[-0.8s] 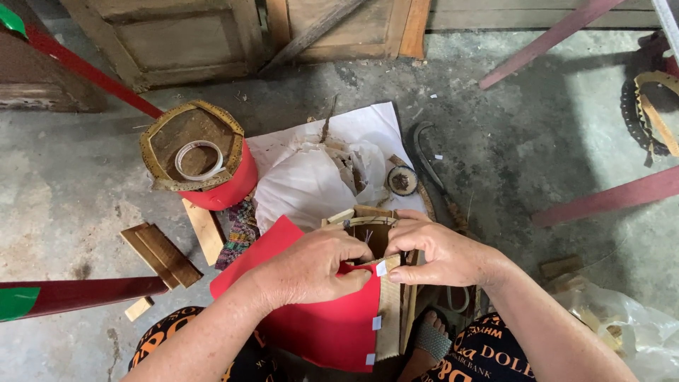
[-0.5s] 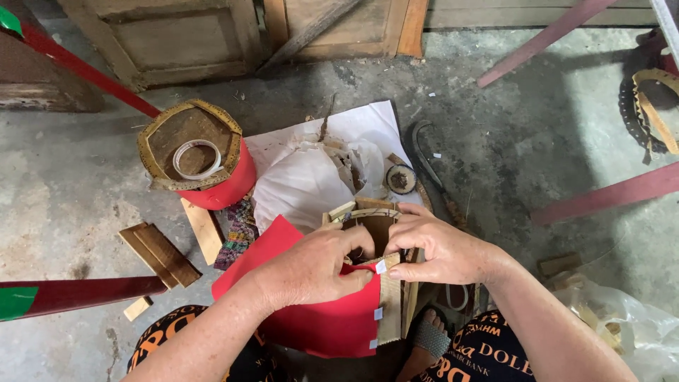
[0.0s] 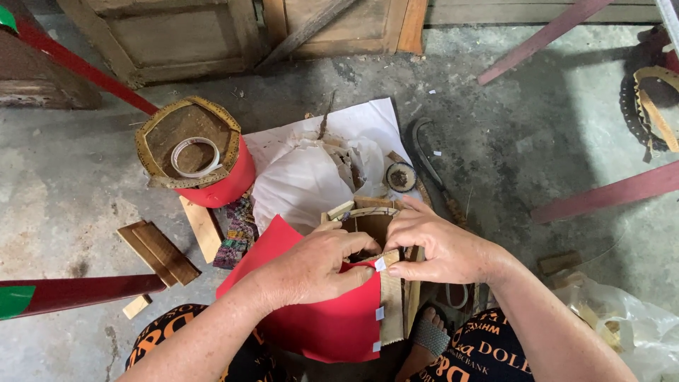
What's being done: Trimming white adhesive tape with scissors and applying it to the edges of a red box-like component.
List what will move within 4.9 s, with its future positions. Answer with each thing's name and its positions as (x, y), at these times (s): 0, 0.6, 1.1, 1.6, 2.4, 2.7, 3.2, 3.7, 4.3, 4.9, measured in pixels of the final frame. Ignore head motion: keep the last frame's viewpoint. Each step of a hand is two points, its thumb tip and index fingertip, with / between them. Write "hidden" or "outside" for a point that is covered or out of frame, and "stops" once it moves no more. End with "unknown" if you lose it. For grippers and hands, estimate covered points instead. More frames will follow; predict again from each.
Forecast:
wooden slat box with red paper cover: (342, 284) (334, 297) (338, 293) (343, 293) (343, 290) (346, 289) (343, 292) stops
left hand: (371, 271)/(373, 262) (366, 259)/(370, 256) (366, 251)/(372, 247) (359, 242)/(371, 238) (364, 243)/(372, 241) (363, 240)/(371, 239) (365, 243)/(369, 244) (364, 246)/(373, 245) stops
right hand: (387, 271)/(380, 263) (392, 248)/(384, 228) (382, 240)/(373, 229) (381, 257)/(370, 247) (383, 239)/(369, 231) (380, 235)/(371, 231) (377, 238)/(374, 232) (380, 250)/(373, 240) (376, 246)/(375, 238) (379, 243)/(378, 238)

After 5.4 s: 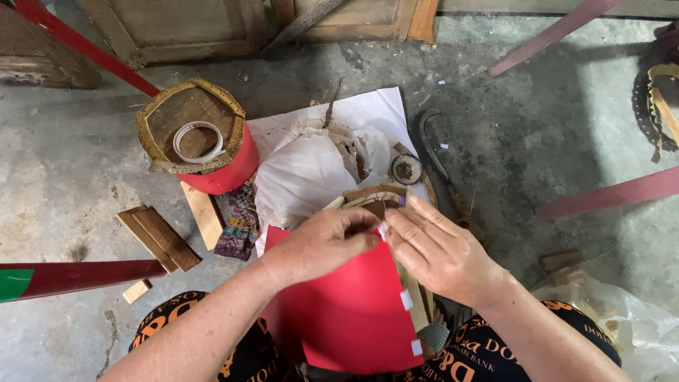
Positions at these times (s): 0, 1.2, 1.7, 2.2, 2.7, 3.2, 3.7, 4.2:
wooden slat box with red paper cover: (352, 286) (354, 285) (354, 284) (355, 278) (357, 277) (356, 276) (357, 275) (342, 254)
left hand: (377, 237)/(385, 236) (376, 234)/(382, 231) (377, 236)/(384, 232) (375, 227)/(382, 227) (380, 236)/(384, 235) (381, 232)/(385, 231) (383, 233)/(387, 225) (327, 214)/(340, 207)
right hand: (387, 240)/(389, 236) (389, 226)/(386, 224) (389, 227)/(388, 224) (387, 226)/(386, 226) (398, 222)/(400, 223) (399, 227)/(400, 228) (402, 224)/(402, 224) (455, 205)/(446, 198)

